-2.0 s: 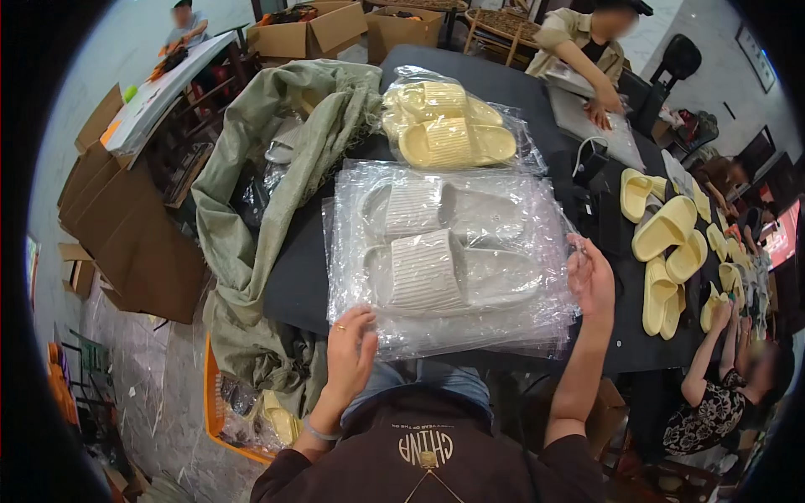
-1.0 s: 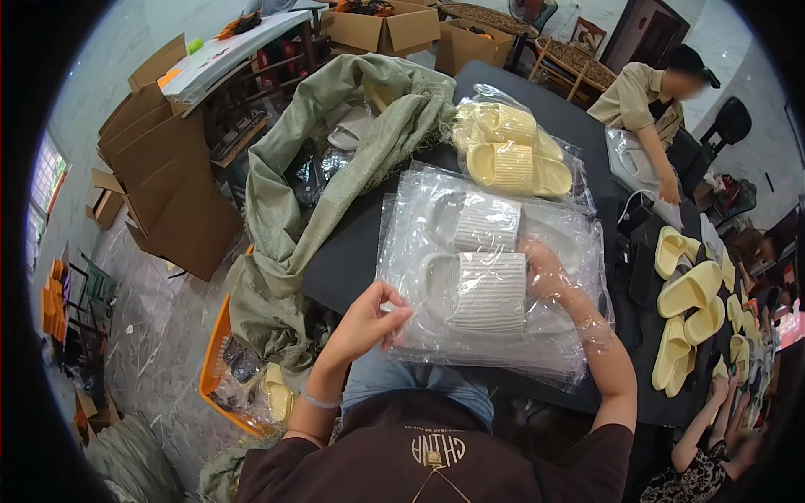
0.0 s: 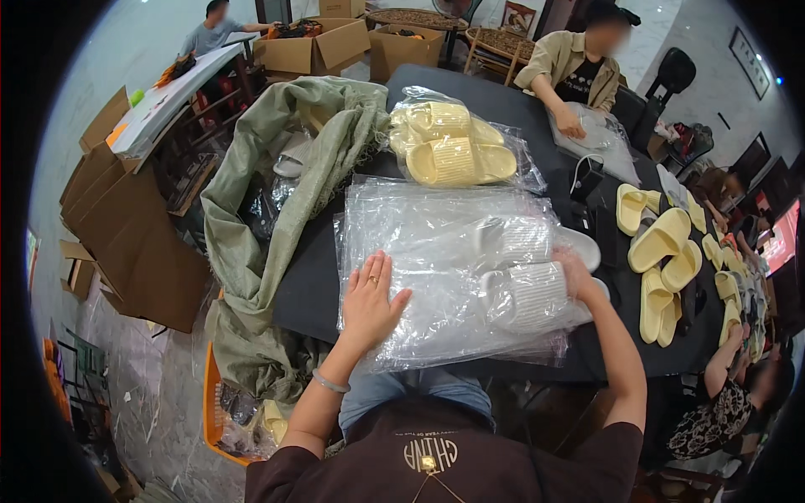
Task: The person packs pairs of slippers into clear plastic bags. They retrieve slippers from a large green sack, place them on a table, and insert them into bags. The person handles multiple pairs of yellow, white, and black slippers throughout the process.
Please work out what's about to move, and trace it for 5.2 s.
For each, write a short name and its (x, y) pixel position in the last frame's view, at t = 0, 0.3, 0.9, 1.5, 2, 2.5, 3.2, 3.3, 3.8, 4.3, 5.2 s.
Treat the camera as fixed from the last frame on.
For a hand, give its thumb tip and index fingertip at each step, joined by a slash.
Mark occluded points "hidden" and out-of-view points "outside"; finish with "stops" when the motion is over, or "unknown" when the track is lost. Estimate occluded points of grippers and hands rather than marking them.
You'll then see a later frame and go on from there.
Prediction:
pair of light grey slippers: (535, 274) (645, 219) (389, 276) (521, 260) (521, 260) (532, 260) (693, 258) (667, 265) stops
left hand: (407, 291)/(384, 259) (404, 283)/(378, 253) (381, 269)/(377, 246) (395, 249)/(384, 221) (423, 321)/(407, 282) (418, 322)/(402, 281) (419, 318)/(406, 277) (378, 290)/(357, 260) (382, 257)/(353, 236) (381, 241)/(368, 244) (378, 252)/(383, 256)
right hand: (546, 277)/(543, 265) (659, 216)/(660, 204) (392, 263)/(397, 259) (527, 241)/(536, 243) (526, 241)/(536, 242) (528, 241)/(535, 240) (700, 237)/(712, 239) (633, 225)/(649, 216) (541, 258)/(568, 247) (549, 266)/(561, 278) (543, 279)/(538, 279)

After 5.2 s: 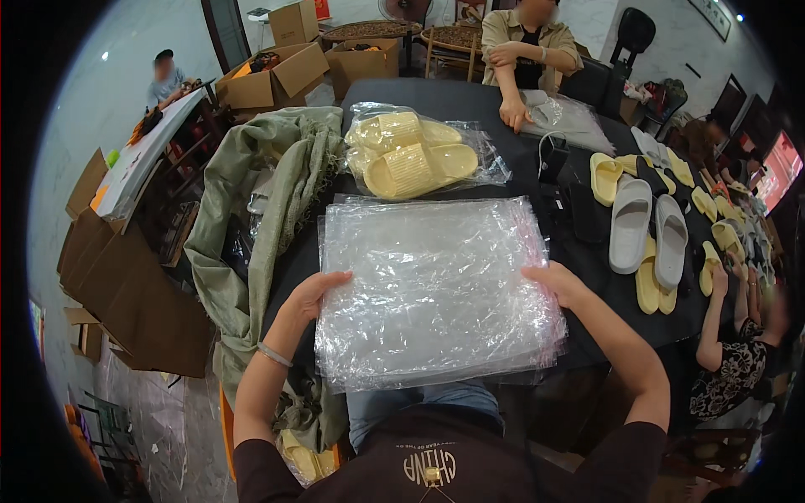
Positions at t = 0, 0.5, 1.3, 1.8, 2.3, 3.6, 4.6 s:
stack of clear plastic bags: (438, 289) (430, 219) (422, 212) (426, 219) (430, 266) stops
left hand: (349, 275)/(356, 277) (320, 230)/(325, 215) (315, 260)/(314, 219) (312, 241)/(311, 222) (348, 252)/(347, 252) (384, 268)/(367, 239) (381, 232)/(372, 203)
right hand: (521, 271)/(518, 272) (540, 230)/(538, 225) (529, 248)/(534, 223) (545, 243)/(544, 233) (510, 255)/(509, 245) (413, 280)/(414, 249) (462, 237)/(478, 218)

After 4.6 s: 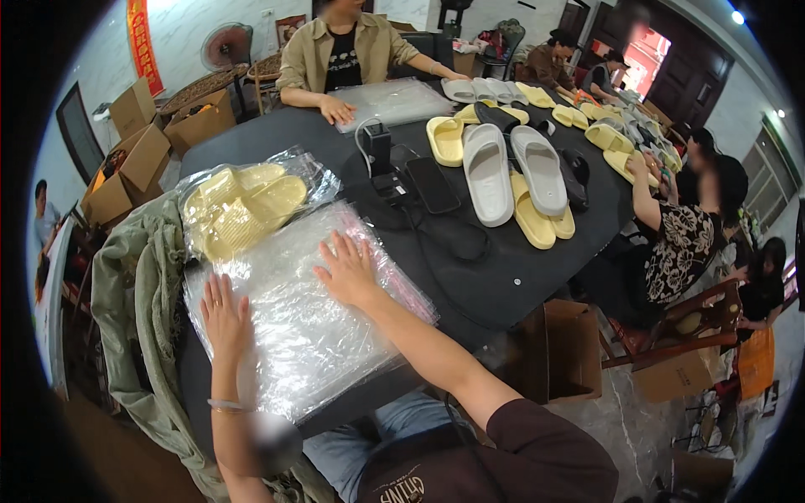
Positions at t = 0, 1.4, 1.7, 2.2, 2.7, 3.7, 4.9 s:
pair of black slippers: hidden hidden hidden hidden hidden (77, 318) (304, 232)
clear plastic bag: hidden hidden hidden hidden hidden (83, 316) (297, 221)
left hand: (243, 299)/(224, 275) (246, 305)/(227, 284) (222, 307)/(208, 287) (202, 307)/(192, 298) (210, 305)/(203, 297) (101, 410)/(87, 398) (179, 320)/(174, 298)
right hand: (318, 268)/(327, 241) (250, 298)/(250, 273) (280, 278)/(287, 252) (283, 278)/(290, 251) (288, 275)/(294, 249) (297, 271)/(301, 249) (395, 244)/(378, 239)

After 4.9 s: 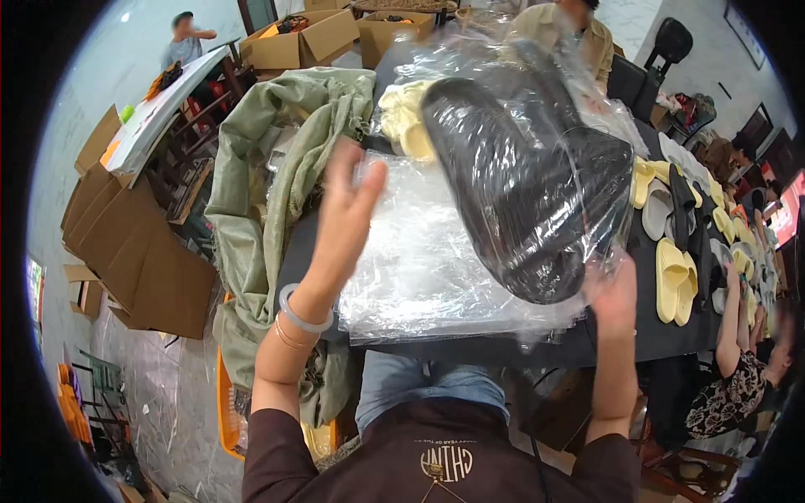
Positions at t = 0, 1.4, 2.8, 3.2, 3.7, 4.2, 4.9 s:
pair of black slippers: (528, 182) (440, 225) (468, 242) (599, 233) (419, 224) (433, 276) (473, 257)
clear plastic bag: (528, 170) (439, 224) (463, 245) (455, 255) (449, 288) (475, 259) (458, 258)
left hand: (384, 178)/(378, 156) (374, 245)/(366, 250) (370, 254)/(361, 258) (362, 246)/(359, 251) (354, 287)/(344, 255) (373, 290)/(361, 257) (385, 199)/(370, 206)
right hand: (597, 241)/(586, 229) (510, 170)/(520, 161) (482, 247)/(484, 232) (615, 227)/(614, 222) (460, 191)/(490, 195) (429, 262)/(447, 265) (466, 239)/(487, 242)

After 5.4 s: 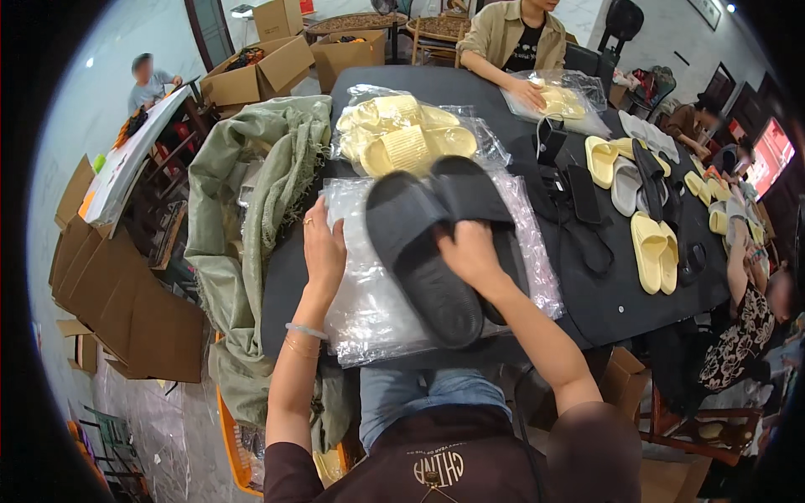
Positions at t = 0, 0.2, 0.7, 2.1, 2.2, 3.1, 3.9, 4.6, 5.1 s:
pair of black slippers: (443, 248) (418, 250) (465, 257) (461, 254) (463, 258) (463, 258) (420, 279) (414, 257) (362, 256)
left hand: (340, 221)/(319, 196) (333, 238)/(322, 201) (351, 248)/(338, 222) (358, 331)/(334, 325) (365, 330)/(341, 324) (348, 338)/(344, 322) (387, 317)/(365, 292) (409, 346)/(407, 320) (427, 352)/(413, 312)
right hand: (434, 231)/(452, 230) (407, 241)/(422, 234) (449, 246)/(459, 245) (443, 246)/(457, 240) (442, 244)/(456, 237) (454, 250)/(468, 254) (413, 272)/(425, 264) (434, 252)/(428, 242) (365, 254)/(363, 246)

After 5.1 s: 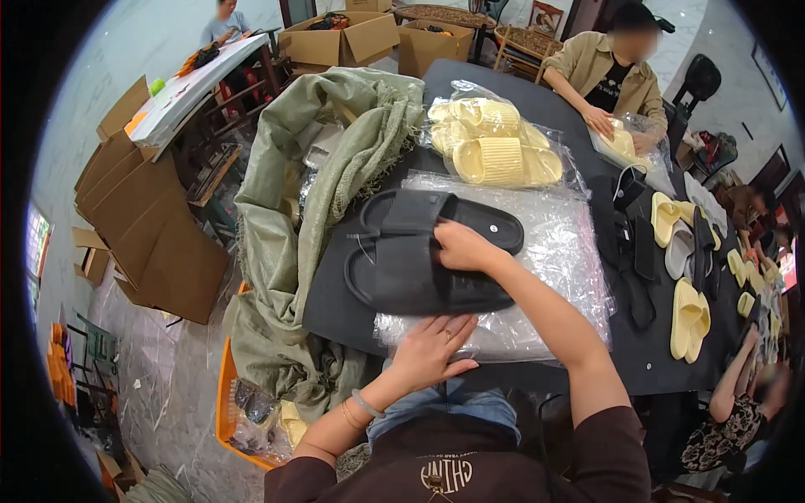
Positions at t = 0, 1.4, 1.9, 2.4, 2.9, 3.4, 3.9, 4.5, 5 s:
pair of black slippers: (430, 251) (710, 288) stops
bagged pair of yellow slippers: hidden hidden hidden hidden hidden hidden (290, 213) (291, 196) (282, 195)
left hand: (476, 364)/(473, 321) (414, 306)/(405, 270) (367, 252)/(379, 247) (390, 280)/(372, 253) (304, 420)/(295, 417) (284, 391)/(278, 382) (282, 259)/(272, 257) (300, 228)/(293, 226) (254, 182)/(246, 185)
right hand: (437, 250)/(436, 242) (595, 291)/(614, 273) (591, 298)/(605, 290) (587, 277)/(595, 250) (535, 282)/(527, 271) (529, 285)/(523, 276) (525, 293)/(519, 282) stops

